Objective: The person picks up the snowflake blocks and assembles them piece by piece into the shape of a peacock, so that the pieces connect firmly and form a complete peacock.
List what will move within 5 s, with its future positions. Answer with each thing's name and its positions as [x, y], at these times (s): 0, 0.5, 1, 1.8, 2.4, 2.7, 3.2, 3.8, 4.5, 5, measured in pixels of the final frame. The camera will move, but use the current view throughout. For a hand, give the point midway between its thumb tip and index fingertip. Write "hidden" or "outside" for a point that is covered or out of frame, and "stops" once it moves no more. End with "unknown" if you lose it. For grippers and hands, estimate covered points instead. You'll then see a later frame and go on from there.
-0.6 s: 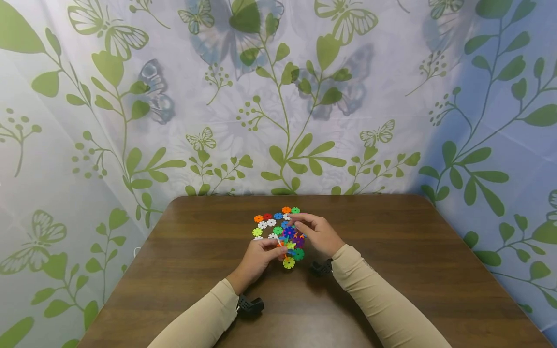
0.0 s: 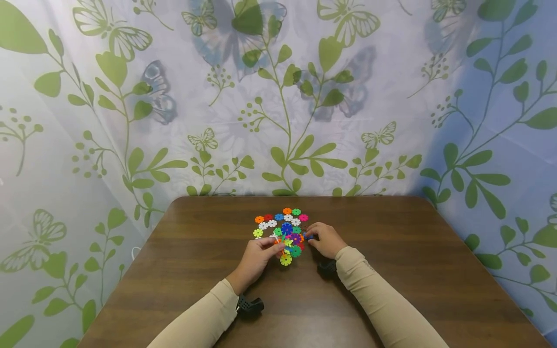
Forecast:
multicolored snowflake block assembly: [288, 243] [289, 243] [289, 248] [291, 253] [291, 254] [291, 253] [286, 243] [281, 235] [276, 233] [271, 229]
dark blue snowflake block: [287, 229] [288, 230] [292, 235] [301, 245] [302, 248] [301, 247] [290, 232] [277, 223] [268, 224] [260, 223]
light blue snowflake block: [308, 237] [309, 242] [305, 228] [294, 230] [284, 239] [285, 240] [280, 227] [263, 229] [257, 236] [252, 235]
red snowflake block: hidden hidden hidden hidden hidden hidden hidden [300, 248] [301, 249] [295, 235]
left hand: [288, 246] [289, 248] [290, 248] [293, 254] [293, 256] [293, 255] [287, 243] [281, 240] [280, 236] [274, 233]
right hand: [311, 240] [312, 245] [311, 226] [298, 226] [293, 235] [294, 236] [300, 224] [304, 249] [303, 250] [300, 236]

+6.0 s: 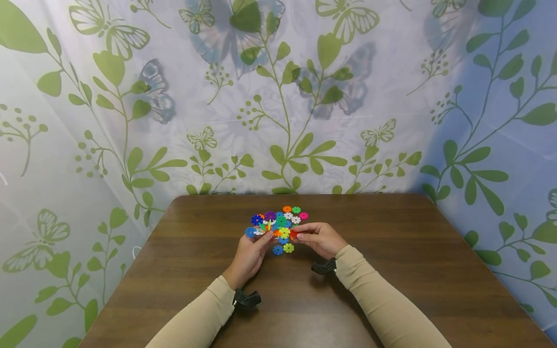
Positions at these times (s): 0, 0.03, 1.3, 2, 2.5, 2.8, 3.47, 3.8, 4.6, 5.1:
red snowflake block: [293, 234] [293, 234] [290, 234] hidden hidden hidden hidden hidden [293, 244] [293, 245]
yellow snowflake block: [289, 248] [289, 248] [289, 248] [292, 254] [296, 248] [295, 236] stops
right hand: [299, 234] [299, 234] [298, 234] [294, 256] [296, 250] [300, 235] [295, 234] [297, 236] stops

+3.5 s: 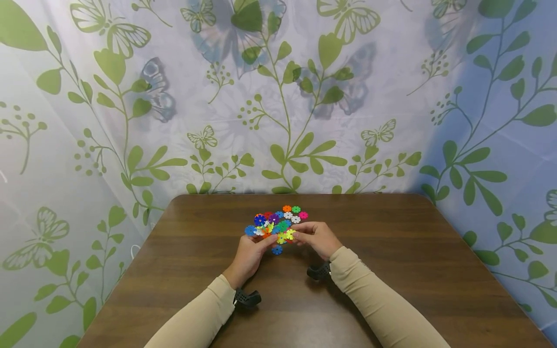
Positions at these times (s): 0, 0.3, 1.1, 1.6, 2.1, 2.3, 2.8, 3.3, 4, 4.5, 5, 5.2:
right hand: [295, 233] [297, 235] [297, 235] [296, 238] [294, 239] [296, 233] [300, 240] [304, 247] [303, 247] [303, 233] [300, 230] [299, 231]

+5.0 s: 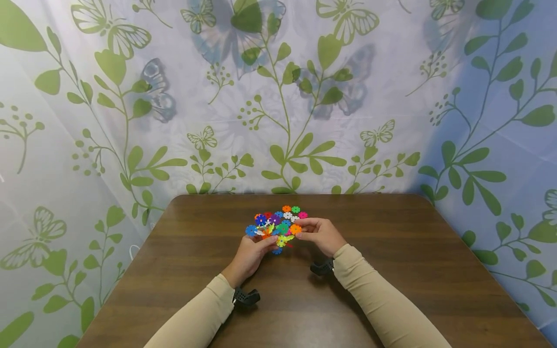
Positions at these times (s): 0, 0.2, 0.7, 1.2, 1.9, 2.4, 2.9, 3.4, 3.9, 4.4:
dark blue snowflake block: [261, 221] [260, 224] [259, 226] [257, 225] [252, 223] [249, 224] [252, 224] [253, 225] stops
red snowflake block: hidden [291, 244] [291, 244] hidden hidden [278, 251] [281, 250] stops
orange snowflake block: [295, 229] [295, 230] [290, 230] [286, 235] [277, 239] [279, 239] [282, 238] [283, 239] [283, 241] [285, 244]
green snowflake block: [296, 227] [296, 227] [296, 227] [296, 227] [296, 227] [295, 227] [295, 228] [304, 239] [301, 237] [288, 235]
right hand: [300, 230] [299, 231] [295, 232] [290, 236] [282, 240] [292, 232] [299, 239] [304, 242] [301, 239] [295, 235]

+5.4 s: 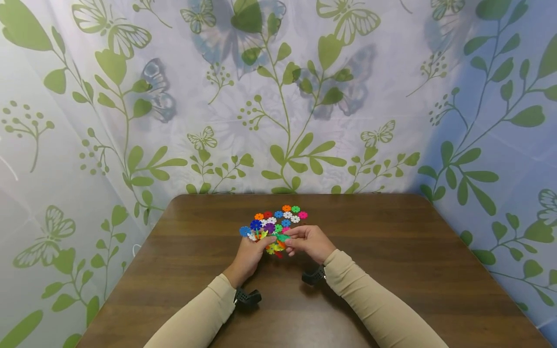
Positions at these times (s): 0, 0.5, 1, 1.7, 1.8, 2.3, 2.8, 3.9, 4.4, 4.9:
brown snowflake block: hidden hidden [303, 224] [310, 235] [310, 235] [296, 228] [288, 235] [284, 239] [280, 237] [280, 230]
right hand: [288, 240] [287, 241] [304, 228] [310, 238] [310, 238] [302, 232] [294, 236] [289, 242] [286, 240] [294, 228]

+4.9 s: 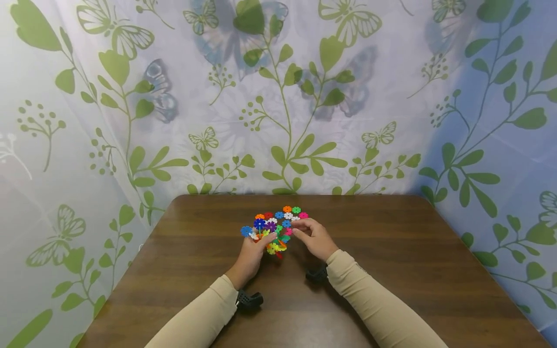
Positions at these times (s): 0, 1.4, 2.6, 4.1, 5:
pink snowflake block: [304, 216] [302, 217] [295, 227] [281, 229] [277, 234]
right hand: [295, 229] [305, 225] [297, 226] [285, 231] [282, 237]

